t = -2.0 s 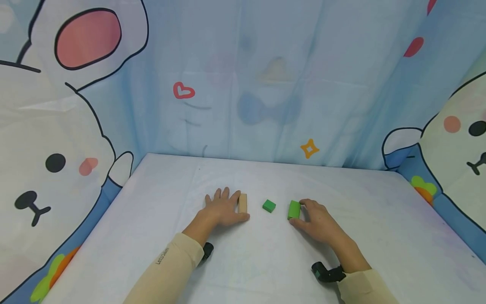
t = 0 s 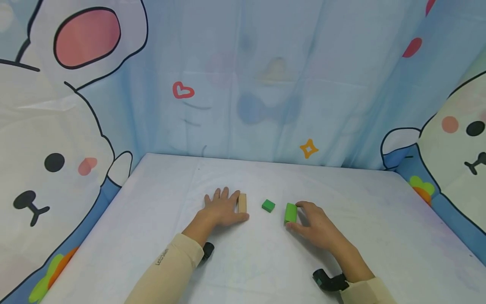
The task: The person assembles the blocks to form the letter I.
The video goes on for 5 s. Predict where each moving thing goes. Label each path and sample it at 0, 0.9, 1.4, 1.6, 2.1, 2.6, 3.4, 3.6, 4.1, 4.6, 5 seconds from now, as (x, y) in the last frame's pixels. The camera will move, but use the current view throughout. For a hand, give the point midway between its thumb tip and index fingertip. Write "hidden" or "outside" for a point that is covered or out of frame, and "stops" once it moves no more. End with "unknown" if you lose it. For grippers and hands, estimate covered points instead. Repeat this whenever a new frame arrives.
light green rectangular block: (291, 213) (288, 218) (285, 222) (284, 223) (281, 227) (276, 232) (272, 239) (272, 241) (270, 246) (268, 250) (267, 255)
right hand: (303, 212) (300, 217) (298, 220) (297, 222) (293, 225) (288, 230) (284, 236) (283, 238) (281, 243) (280, 247) (279, 252)

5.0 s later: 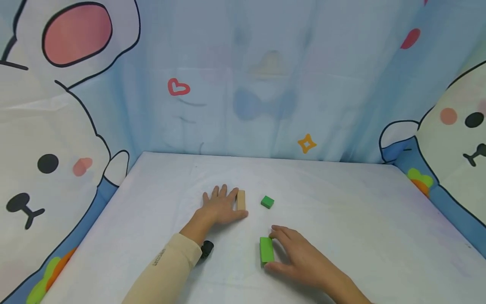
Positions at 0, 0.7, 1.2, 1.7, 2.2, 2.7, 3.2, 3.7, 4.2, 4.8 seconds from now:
long natural wood block: (241, 200) (241, 200) (241, 200) (241, 200) (241, 200) (241, 200) (242, 202) (249, 205) (251, 209) (253, 211)

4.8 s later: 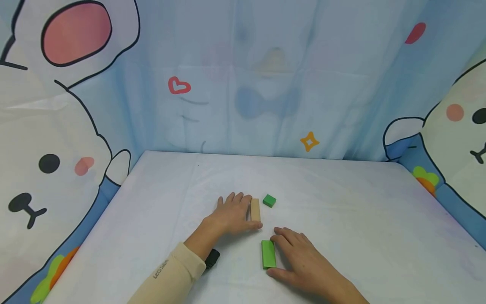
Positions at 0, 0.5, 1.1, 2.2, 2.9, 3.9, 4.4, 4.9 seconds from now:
long natural wood block: (255, 210) (257, 212) (260, 215) (263, 219) (266, 222) stops
left hand: (269, 208) (271, 211) (274, 213) (276, 216) (280, 219) stops

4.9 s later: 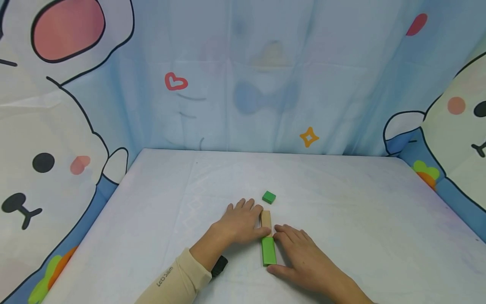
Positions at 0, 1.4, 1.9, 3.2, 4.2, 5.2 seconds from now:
left hand: (278, 217) (284, 227) (285, 227) unknown
right hand: (281, 249) (280, 248) (280, 248) (292, 225) (297, 208) (296, 199)

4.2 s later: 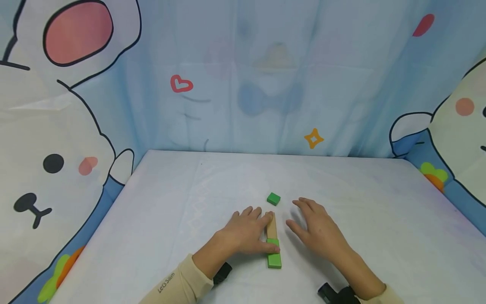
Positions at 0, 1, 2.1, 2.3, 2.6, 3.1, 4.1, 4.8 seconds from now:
right hand: (302, 210) (301, 201) (295, 197) (293, 197) (290, 198) (290, 199) (287, 196) (285, 199)

